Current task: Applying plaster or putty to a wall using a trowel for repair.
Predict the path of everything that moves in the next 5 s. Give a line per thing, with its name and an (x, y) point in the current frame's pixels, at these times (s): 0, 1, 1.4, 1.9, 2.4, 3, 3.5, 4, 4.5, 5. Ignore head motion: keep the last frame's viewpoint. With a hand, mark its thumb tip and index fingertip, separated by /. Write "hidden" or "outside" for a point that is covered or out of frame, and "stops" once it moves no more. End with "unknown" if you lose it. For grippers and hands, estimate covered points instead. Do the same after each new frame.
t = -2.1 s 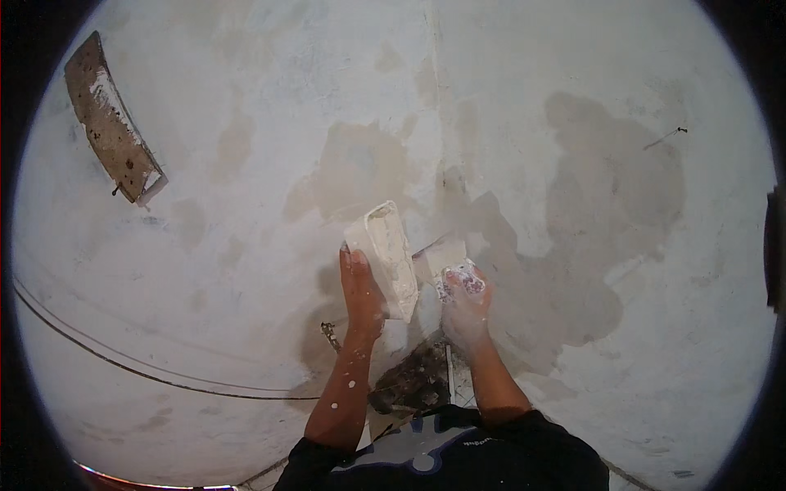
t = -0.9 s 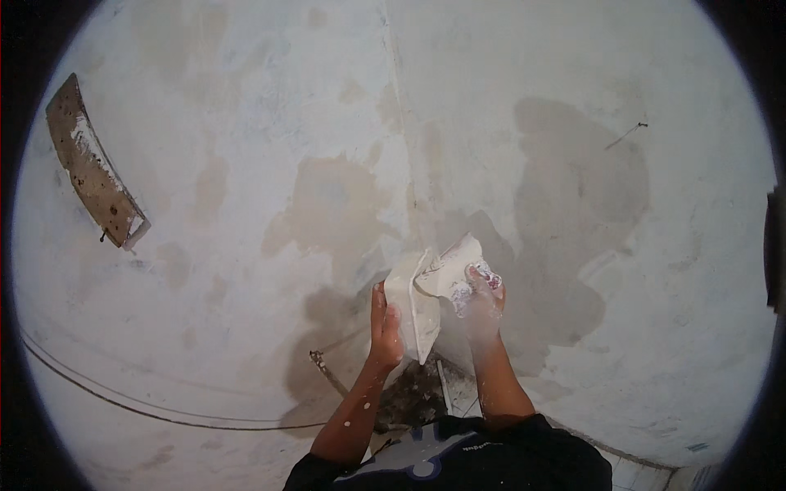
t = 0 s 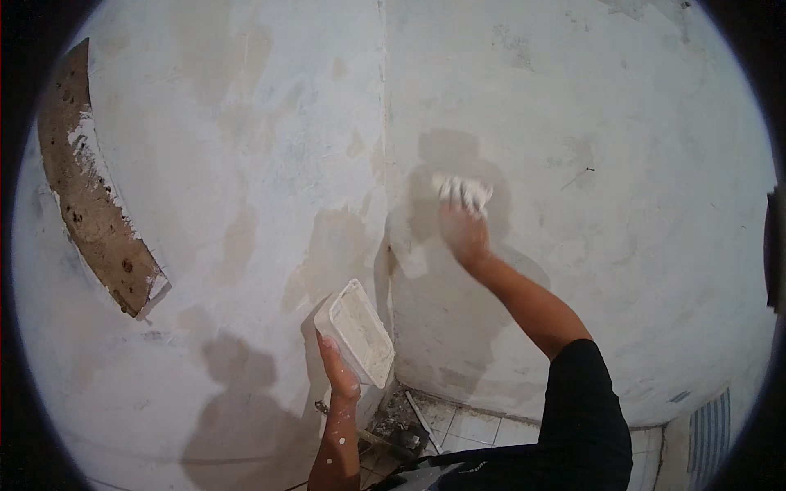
white rectangular putty tub: (357, 333) (344, 317) (363, 312) (391, 302) (418, 293) (414, 290) (418, 293) (418, 297) (416, 294) (424, 292)
putty-covered scraper trowel: (462, 193) (459, 229) (460, 221) (522, 205) (514, 248) (512, 255) (503, 271) (533, 216) (555, 275) (531, 263)
left hand: (322, 340)/(332, 320) (304, 326)/(323, 303) (324, 315)/(342, 297) unknown
right hand: (446, 212)/(450, 191) (436, 235)/(442, 235) (441, 232)/(446, 222) (504, 224)/(507, 211) (516, 266)/(516, 256) (511, 266)/(513, 257) (504, 285)/(501, 271) (529, 237)/(539, 223) (545, 279)/(546, 266) (531, 273)/(531, 264)

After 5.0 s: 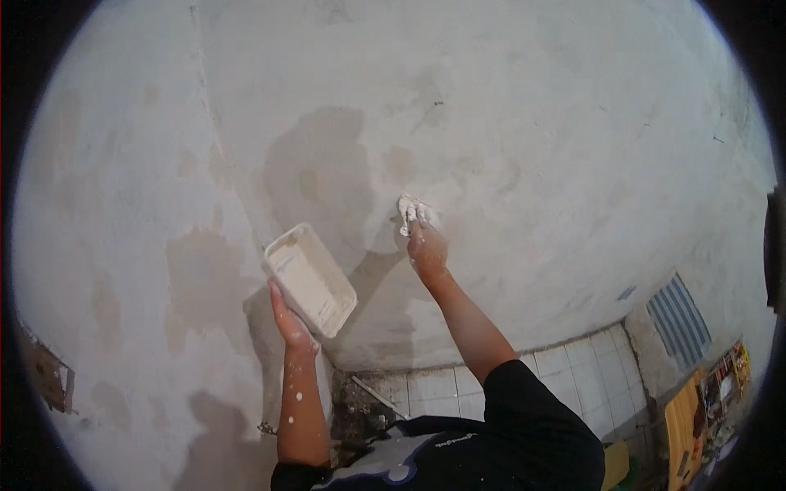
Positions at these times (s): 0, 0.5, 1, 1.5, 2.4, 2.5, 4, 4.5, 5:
white rectangular putty tub: (309, 280) (337, 312) (339, 323) (350, 332) (308, 316) stops
putty-covered scraper trowel: (416, 214) (416, 291) (356, 332) (358, 335) (419, 214) (417, 217) (435, 183) (388, 232) (382, 267)
left hand: (268, 284)/(291, 266) (285, 313)/(314, 290) (288, 326)/(316, 306) (316, 319)/(346, 310) (273, 315)/(290, 296) (272, 317)/(288, 297) (276, 318)/(293, 299) stops
right hand: (420, 224)/(417, 215) (417, 293)/(417, 298) (360, 339)/(365, 338) (357, 342)/(357, 335) (412, 229)/(413, 212) (411, 234)/(409, 217) (443, 203)/(438, 192) (402, 252)/(398, 241) (383, 280)/(379, 270)

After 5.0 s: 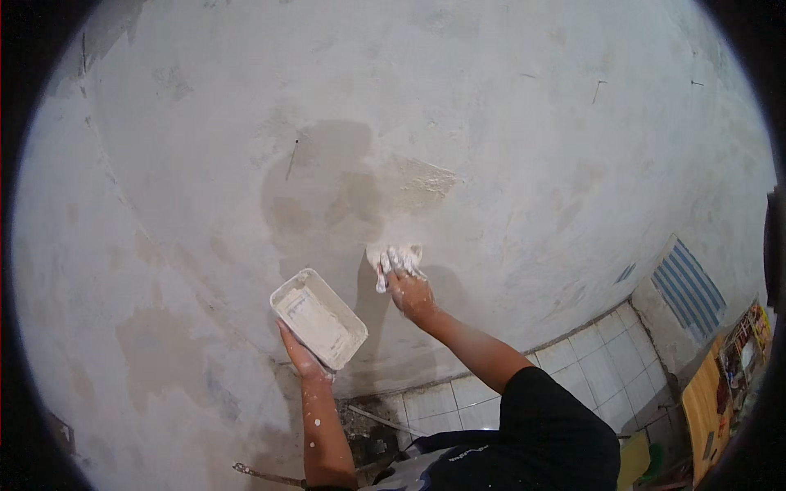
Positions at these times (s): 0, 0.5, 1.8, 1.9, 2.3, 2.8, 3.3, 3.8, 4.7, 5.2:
putty-covered scraper trowel: (393, 261) (481, 177) (392, 259) (395, 259) (434, 211) (494, 235) (457, 194) (420, 243) (435, 228) (394, 241)
left hand: (277, 323)/(296, 302) (276, 329)/(293, 307) (275, 321)/(294, 299) (275, 321)/(294, 298) (280, 319)/(298, 298) (289, 313)/(310, 293) (280, 321)/(301, 298) (281, 310)/(307, 285) (271, 323)/(291, 297) (272, 326)/(287, 299)
right hand: (396, 276)/(390, 264) (472, 192)/(477, 173) (410, 260)/(403, 255) (413, 266)/(405, 260) (429, 235)/(427, 225) (482, 238)/(480, 239) (461, 217)/(458, 203) (441, 260)/(429, 250) (450, 251)/(436, 227) (394, 257)/(389, 235)

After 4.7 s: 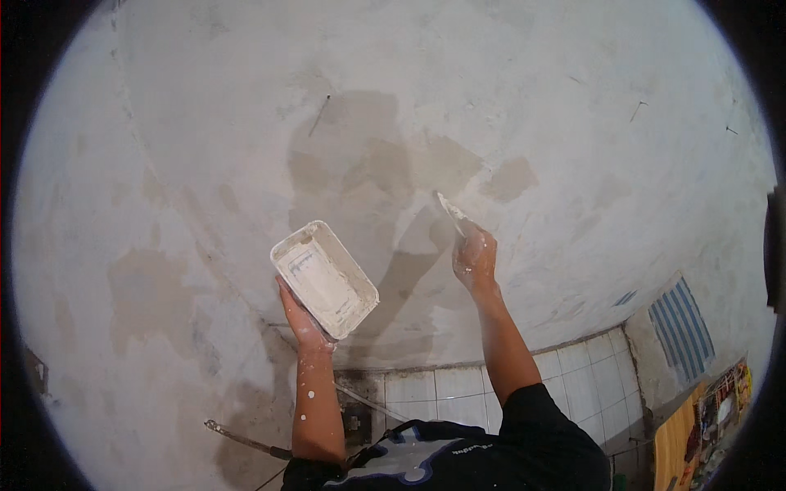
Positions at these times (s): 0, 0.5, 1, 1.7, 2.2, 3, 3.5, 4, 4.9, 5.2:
white rectangular putty tub: (324, 279) (325, 279) (326, 277) (322, 279) (320, 279) (318, 278) (319, 277) (321, 259) (382, 187) (381, 183)
putty-covered scraper trowel: (454, 215) (411, 220) (447, 209) (419, 223) (411, 233) (395, 246) (482, 127) (437, 219) (463, 157) (461, 211)
left hand: (277, 280)/(301, 257) (278, 282)/(298, 258) (278, 280)/(298, 257) (274, 282)/(295, 258) (272, 282)/(292, 258) (274, 280)/(293, 254) (265, 287)/(292, 255) (276, 261)/(309, 232) (334, 172)/(377, 157) (333, 172)/(370, 154)
right hand: (464, 240)/(456, 214) (408, 236)/(408, 213) (444, 238)/(444, 223) (414, 238)/(409, 215) (413, 252)/(409, 239) (402, 259)/(394, 243) (476, 145)/(478, 128) (438, 234)/(433, 213) (492, 167)/(477, 162) (477, 218)/(465, 213)

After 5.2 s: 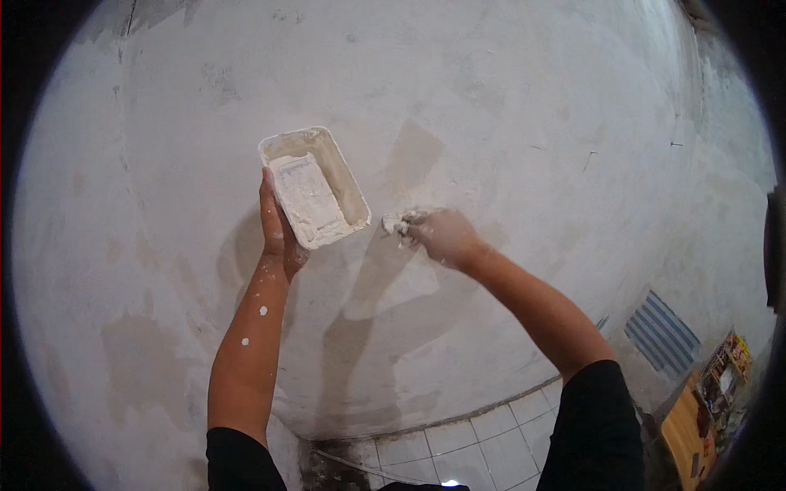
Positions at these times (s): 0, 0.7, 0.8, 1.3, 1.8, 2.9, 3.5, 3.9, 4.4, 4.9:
white rectangular putty tub: (313, 187) (311, 188) (314, 186) (312, 186) (313, 186) (305, 190) (315, 180) (316, 183) (315, 181) (280, 169)
putty-covered scraper trowel: (404, 225) (405, 184) (403, 219) (406, 197) (426, 124) (443, 128) (425, 238) (471, 139) (420, 164) (402, 191)
left hand: (263, 170)/(303, 159) (266, 170)/(307, 160) (266, 169)/(308, 160) (261, 163)/(309, 154) (262, 170)/(306, 156) (265, 172)/(304, 162) (278, 164)/(307, 154) (276, 169)/(309, 158) (287, 160)/(315, 150) (244, 162)/(269, 145)
right hand: (423, 230)/(409, 227) (417, 198)/(407, 190) (409, 231)/(400, 220) (432, 210)/(424, 205) (427, 146)/(419, 126) (467, 145)/(453, 134) (450, 235)/(436, 232) (486, 162)/(475, 149) (446, 180)/(438, 176) (410, 213)/(398, 189)

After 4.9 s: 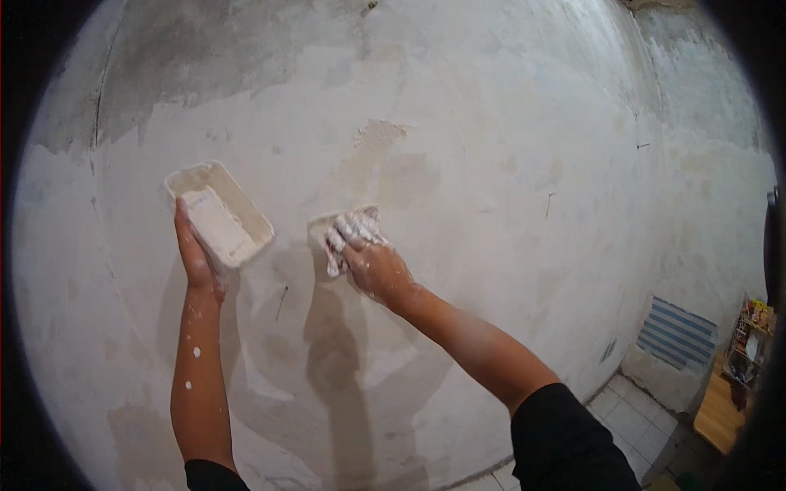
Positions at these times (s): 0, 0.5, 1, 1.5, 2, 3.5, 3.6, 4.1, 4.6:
white rectangular putty tub: (220, 214) (234, 213) (232, 214) (229, 213) (233, 213) (198, 247) (191, 251) stops
putty-covered scraper trowel: (344, 233) (445, 131) (351, 149) (404, 228) (386, 163) (353, 145) (317, 154) (314, 226) (360, 212)
left hand: (184, 202)/(213, 193) (196, 194)/(228, 187) (190, 204)/(221, 193) (192, 202)/(220, 196) (193, 204)/(225, 195) (164, 226)/(192, 220) (161, 230)/(190, 224) (159, 227)/(188, 219) (153, 229)/(183, 218)
right hand: (356, 256)/(339, 231) (440, 142)/(443, 134) (387, 149)/(371, 151) (419, 218)/(411, 226) (417, 168)/(394, 163) (354, 167)/(347, 154) (331, 175)/(324, 159) (330, 237)/(336, 240) (366, 217)/(362, 221)

